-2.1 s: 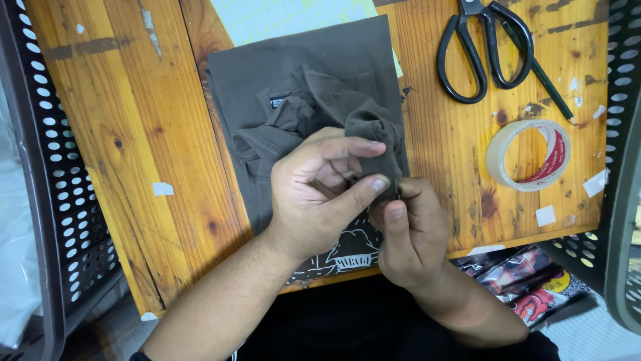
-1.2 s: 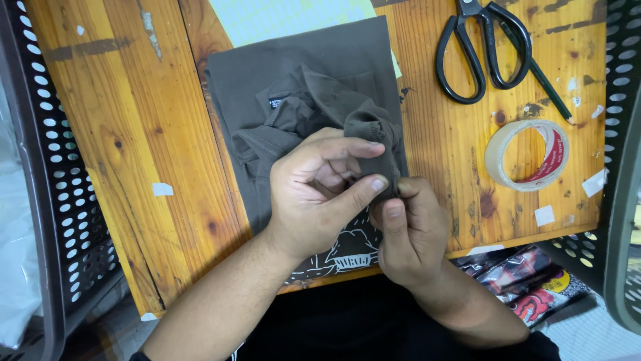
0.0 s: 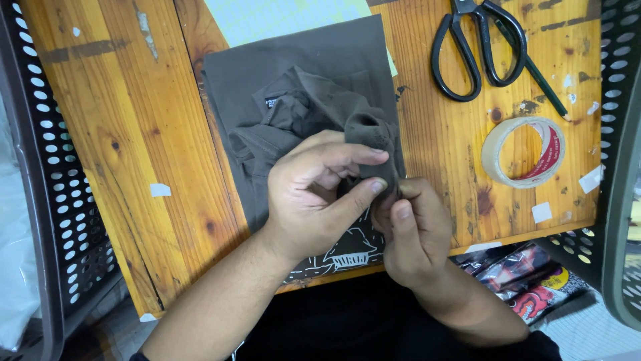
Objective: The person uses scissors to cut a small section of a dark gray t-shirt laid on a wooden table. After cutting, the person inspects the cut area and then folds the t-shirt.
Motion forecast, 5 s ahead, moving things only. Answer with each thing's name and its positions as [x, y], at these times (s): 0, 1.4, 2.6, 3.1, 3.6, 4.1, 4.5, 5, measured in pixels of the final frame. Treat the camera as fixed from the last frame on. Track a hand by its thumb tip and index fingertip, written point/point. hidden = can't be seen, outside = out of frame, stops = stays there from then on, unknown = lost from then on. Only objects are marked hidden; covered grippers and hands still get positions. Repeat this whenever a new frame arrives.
dark gray printed t-shirt: [306, 128] [307, 129] [307, 129] [307, 130] [308, 131] [307, 129] [325, 159] [324, 175]
small black and white thread snips: [399, 194] [392, 192] [392, 190] [392, 188] [416, 175] [438, 162] [455, 153] [459, 138]
left hand: [380, 178]/[377, 157] [375, 171]/[374, 153] [377, 174]/[377, 155] [378, 176]/[378, 156] [381, 178]/[382, 161] [382, 175]/[383, 160] [355, 158]/[350, 116] [300, 153]/[312, 103]
right hand: [402, 206]/[385, 207] [391, 206]/[379, 208] [387, 204]/[377, 199] [391, 200]/[378, 198] [394, 199]/[381, 201] [406, 200]/[390, 201] [437, 154]/[462, 130] [448, 137]/[453, 108]

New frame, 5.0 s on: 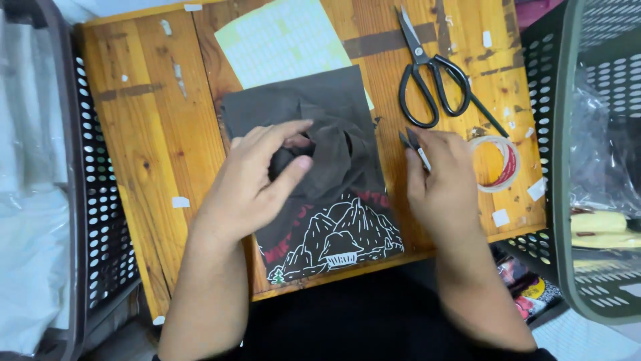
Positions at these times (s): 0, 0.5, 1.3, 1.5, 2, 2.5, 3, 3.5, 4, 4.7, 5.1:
dark gray printed t-shirt: [319, 175] [308, 179] [303, 186] [305, 188] [307, 180] [311, 181] [309, 179] [305, 180] [301, 179] [295, 185] [300, 180]
small black and white thread snips: [419, 152] hidden hidden hidden hidden hidden hidden [386, 217] stops
left hand: [302, 160]/[310, 126] [267, 179]/[270, 147] [266, 201]/[267, 197] [272, 192]/[267, 178] [209, 124]/[202, 132] [230, 169]/[222, 122] [259, 160]/[259, 127] [227, 168]/[239, 182] [269, 202]/[258, 198] [253, 217]/[230, 216] [269, 208]/[232, 197]
right hand: [411, 152]/[413, 130] [348, 129]/[338, 106] [341, 94]/[355, 21] [355, 122]/[320, 97] [381, 95]/[378, 83] [357, 123]/[361, 91] [343, 143]/[321, 109] [363, 160]/[359, 165] [348, 184]/[338, 178] [355, 205]/[354, 214] [339, 239]/[339, 208]

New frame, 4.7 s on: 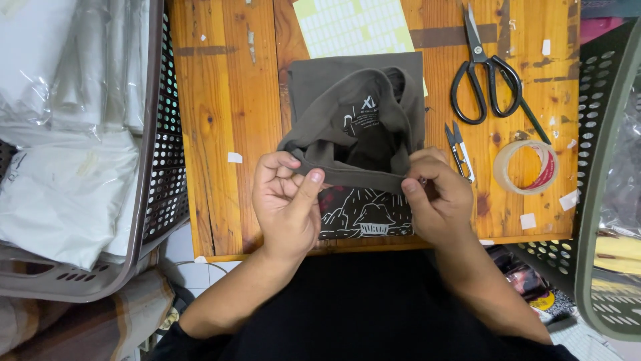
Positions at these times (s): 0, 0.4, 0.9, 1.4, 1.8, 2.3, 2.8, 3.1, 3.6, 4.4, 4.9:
dark gray printed t-shirt: [356, 150] [360, 148] [361, 145] [362, 146] [363, 147] [366, 148] [367, 151] [365, 153] [365, 162] [360, 169] [356, 144]
small black and white thread snips: [460, 153] [460, 153] [460, 153] [460, 153] [485, 137] [501, 95] [495, 98] stops
left hand: [312, 174]/[292, 170] [325, 170]/[291, 156] [343, 194]/[315, 166] [318, 181]/[301, 160] [331, 181]/[315, 155] [340, 182]/[324, 157] [346, 172]/[334, 134] [366, 187]/[341, 136] [331, 186]/[326, 149] [290, 244]/[296, 239] [321, 242]/[305, 181]
right hand: [409, 175]/[405, 184] [390, 202]/[392, 176] [399, 152]/[403, 152] [435, 163]/[439, 149] [446, 161]/[468, 135] [484, 113]/[498, 92] [394, 166]/[423, 85] [388, 161]/[394, 133] [409, 138]/[430, 105] [461, 83]/[463, 74] [438, 129]/[489, 83]

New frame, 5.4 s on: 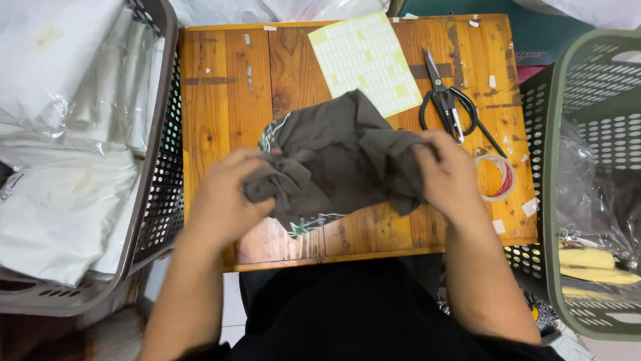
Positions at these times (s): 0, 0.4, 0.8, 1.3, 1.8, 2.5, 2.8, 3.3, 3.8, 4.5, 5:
dark gray printed t-shirt: [335, 162] [362, 199] [359, 193] [363, 129] [353, 128] [339, 128] [342, 134] [354, 137] [347, 152] [345, 166] [351, 178]
left hand: [273, 201]/[278, 173] [333, 210]/[360, 180] [363, 249]/[338, 164] [337, 144]/[344, 73] [332, 168]/[297, 117] [351, 253]/[335, 250] [322, 200]/[316, 186] [333, 165]/[326, 169] [336, 219]/[301, 185] [284, 218]/[272, 198] [254, 224]/[235, 209]
right hand: [417, 148]/[410, 139] [393, 223]/[397, 174] [373, 197]/[376, 171] [361, 157]/[398, 125] [375, 144]/[420, 121] [357, 95]/[385, 35] [344, 190]/[369, 135] [392, 197]/[400, 160] [391, 214]/[408, 172] [411, 228]/[400, 209] [477, 194]/[493, 182]

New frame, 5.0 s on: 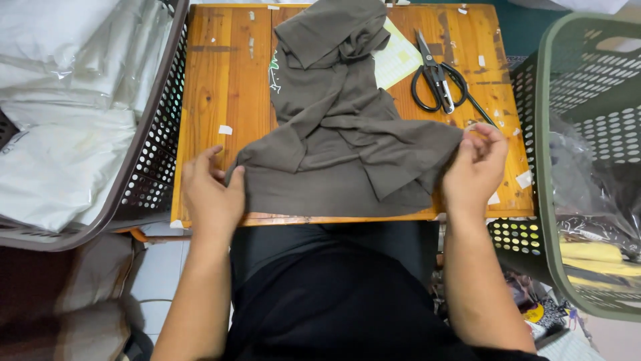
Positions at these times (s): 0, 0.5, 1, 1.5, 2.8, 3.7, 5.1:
dark gray printed t-shirt: [339, 120] [335, 121] [332, 95] [331, 105] [331, 91] [334, 97] [334, 89]
left hand: [241, 169]/[222, 148] [332, 216]/[335, 213] [335, 139]/[337, 125] [307, 164]/[311, 154] [330, 170]/[307, 148] [297, 152]/[305, 145] [299, 150]/[302, 142]
right hand: [465, 143]/[479, 127] [366, 204]/[369, 204] [358, 134]/[354, 134] [400, 119]/[400, 133] [330, 141]/[329, 135] [352, 116]/[353, 111] [351, 120]/[352, 114]

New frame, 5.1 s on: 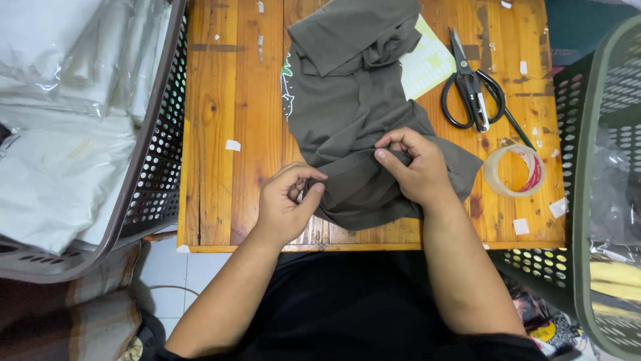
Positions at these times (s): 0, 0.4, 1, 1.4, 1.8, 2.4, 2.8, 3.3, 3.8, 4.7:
dark gray printed t-shirt: [361, 115] [361, 115] [361, 87] [360, 85] [360, 84] [358, 85] [354, 84] [356, 87] [353, 92] [361, 103]
left hand: [319, 184]/[323, 177] [339, 193]/[335, 164] [339, 129]/[347, 114] [324, 140]/[337, 114] [329, 149]/[350, 125] [328, 145]/[348, 125] [327, 158]/[351, 132] [324, 129]/[307, 78] [331, 126]/[333, 105] [342, 145]/[346, 119]
right hand: [378, 150]/[379, 142] [394, 141]/[392, 141] [376, 116]/[377, 129] [393, 120]/[392, 134] [396, 132]/[397, 145] [394, 117]/[388, 123] [372, 109]/[377, 97] [345, 158]/[357, 138] [371, 133]/[363, 129] [426, 160]/[428, 151]

